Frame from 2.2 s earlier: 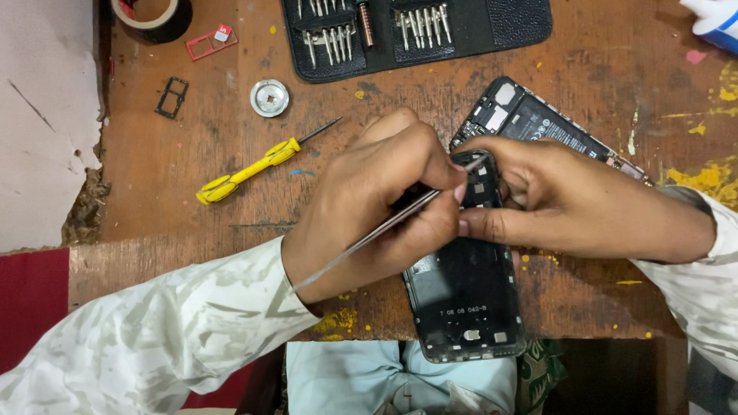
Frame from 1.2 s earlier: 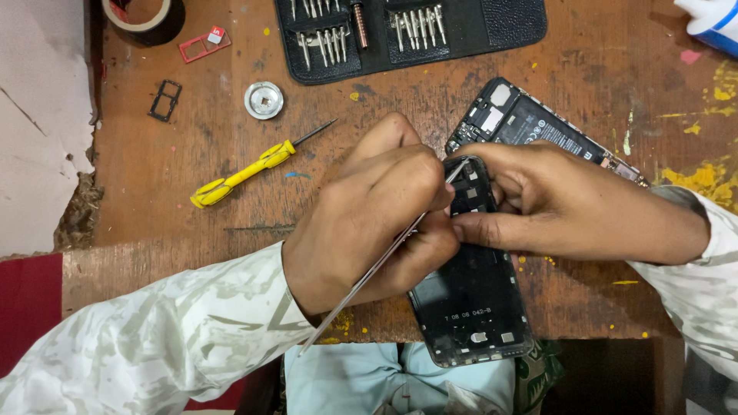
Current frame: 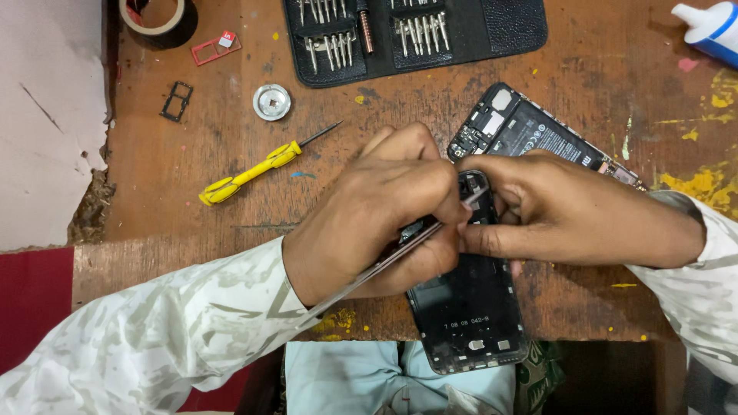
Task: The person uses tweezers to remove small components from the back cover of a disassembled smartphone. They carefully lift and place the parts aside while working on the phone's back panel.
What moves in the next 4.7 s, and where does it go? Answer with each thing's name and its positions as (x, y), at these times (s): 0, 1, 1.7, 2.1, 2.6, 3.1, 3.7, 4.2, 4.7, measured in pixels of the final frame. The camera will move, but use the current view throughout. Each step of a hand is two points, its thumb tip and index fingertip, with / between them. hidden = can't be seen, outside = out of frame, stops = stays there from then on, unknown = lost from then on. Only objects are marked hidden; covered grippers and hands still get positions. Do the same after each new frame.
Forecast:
metal tweezers: (390, 261) (363, 180) (339, 177) (357, 209) (370, 236) (387, 271) (402, 271) (403, 257) (395, 262)
black phone back cover: (459, 274) (466, 214) (461, 220) (433, 235) (410, 240) (393, 214) (398, 235) stops
left hand: (453, 252)/(443, 227) (432, 132)/(408, 71) (422, 129)/(427, 93) (436, 163)/(449, 123) (432, 185)/(453, 139) (446, 249)/(437, 219) (458, 243)/(445, 220) (452, 229)/(451, 204) (450, 233)/(450, 214)
right hand: (467, 242)/(446, 168) (502, 155)/(482, 111) (505, 185)/(471, 106) (505, 211)/(452, 145) (474, 184)/(432, 153) (475, 190)/(432, 151) (487, 218)/(439, 171) (479, 213)/(436, 168) (478, 214)/(437, 167)

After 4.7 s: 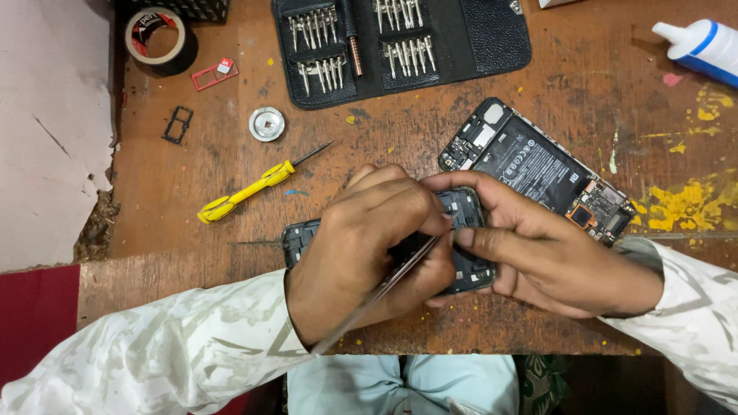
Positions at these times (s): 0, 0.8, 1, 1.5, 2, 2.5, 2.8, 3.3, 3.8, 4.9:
metal tweezers: (386, 284) (394, 285) (391, 281) (396, 280) (398, 277) (399, 281) (398, 284) (402, 283) (402, 287) (402, 290)
left hand: (441, 255)/(438, 237) (446, 256)/(424, 244) (446, 245)/(418, 238) (450, 252)/(425, 240) (451, 250)/(426, 238) (448, 254)/(424, 242) (446, 257)/(427, 240) (449, 261)/(425, 241) (450, 257)/(429, 240) (446, 257)/(436, 237)
right hand: (469, 234)/(430, 187) (473, 261)/(428, 189) (487, 280)/(428, 192) (479, 280)/(423, 198) (472, 279)/(422, 195) (467, 285)/(419, 197) (466, 282)/(426, 194) stops

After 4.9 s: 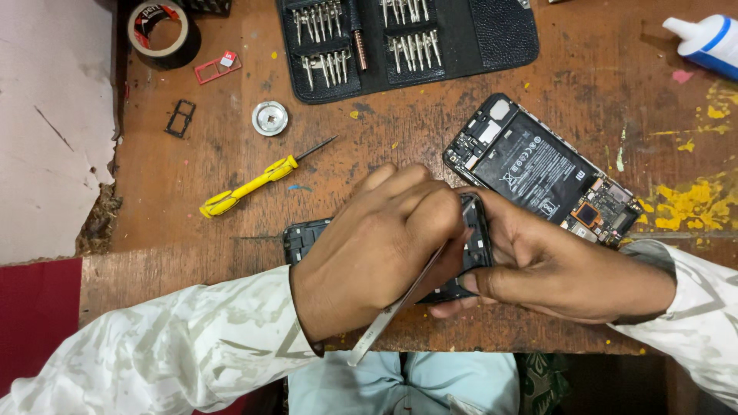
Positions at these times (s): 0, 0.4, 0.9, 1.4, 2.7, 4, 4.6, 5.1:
metal tweezers: (412, 286) (406, 287) (408, 285) (404, 289) (415, 282) (400, 287) (322, 259) (328, 261)
black phone back cover: (389, 255) (389, 255) (390, 255) (389, 254) (389, 251) (389, 253) (454, 237) (428, 231)
left hand: (457, 253)/(448, 232) (454, 253)/(438, 232) (454, 251)/(434, 233) (450, 259)/(429, 239) (456, 253)/(448, 235) (450, 254)/(438, 230) (407, 366)/(392, 227) (418, 386)/(412, 207)
right hand: (472, 277)/(428, 190) (471, 279)/(429, 191) (472, 277)/(429, 192) (472, 278)/(429, 189) (473, 276)/(431, 193) (474, 275)/(434, 186) (478, 266)/(464, 210) (482, 292)/(450, 252)

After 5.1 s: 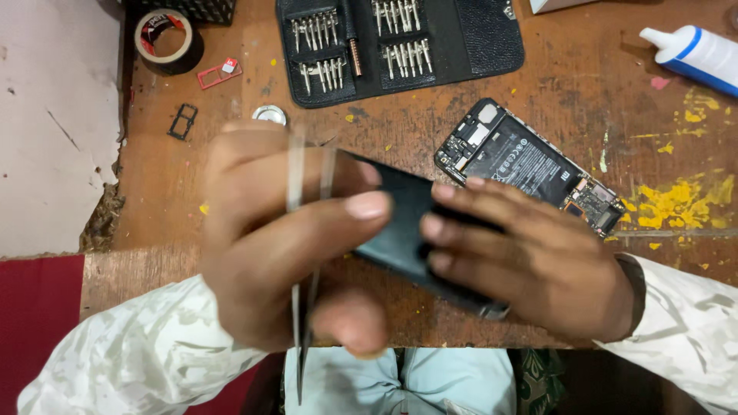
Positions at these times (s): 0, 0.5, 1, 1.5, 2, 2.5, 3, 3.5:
metal tweezers: (307, 251) (387, 304) (376, 277) (378, 266) (385, 262) (389, 263) (390, 269) (391, 274)
black phone back cover: (406, 228) (388, 252) (383, 255) stops
left hand: (386, 363)/(383, 203) (431, 285)/(420, 257) (422, 248)/(408, 234) (429, 236)/(408, 226) (431, 235)/(418, 226) (437, 240)/(427, 227) (434, 246)/(420, 225) (435, 253)/(421, 227)
right hand: (462, 288)/(431, 250) (460, 255)/(431, 177) (453, 259)/(419, 185) (451, 258)/(416, 185) (449, 256)/(412, 187) (450, 258)/(414, 184) (450, 258)/(415, 192) (451, 259)/(418, 184)

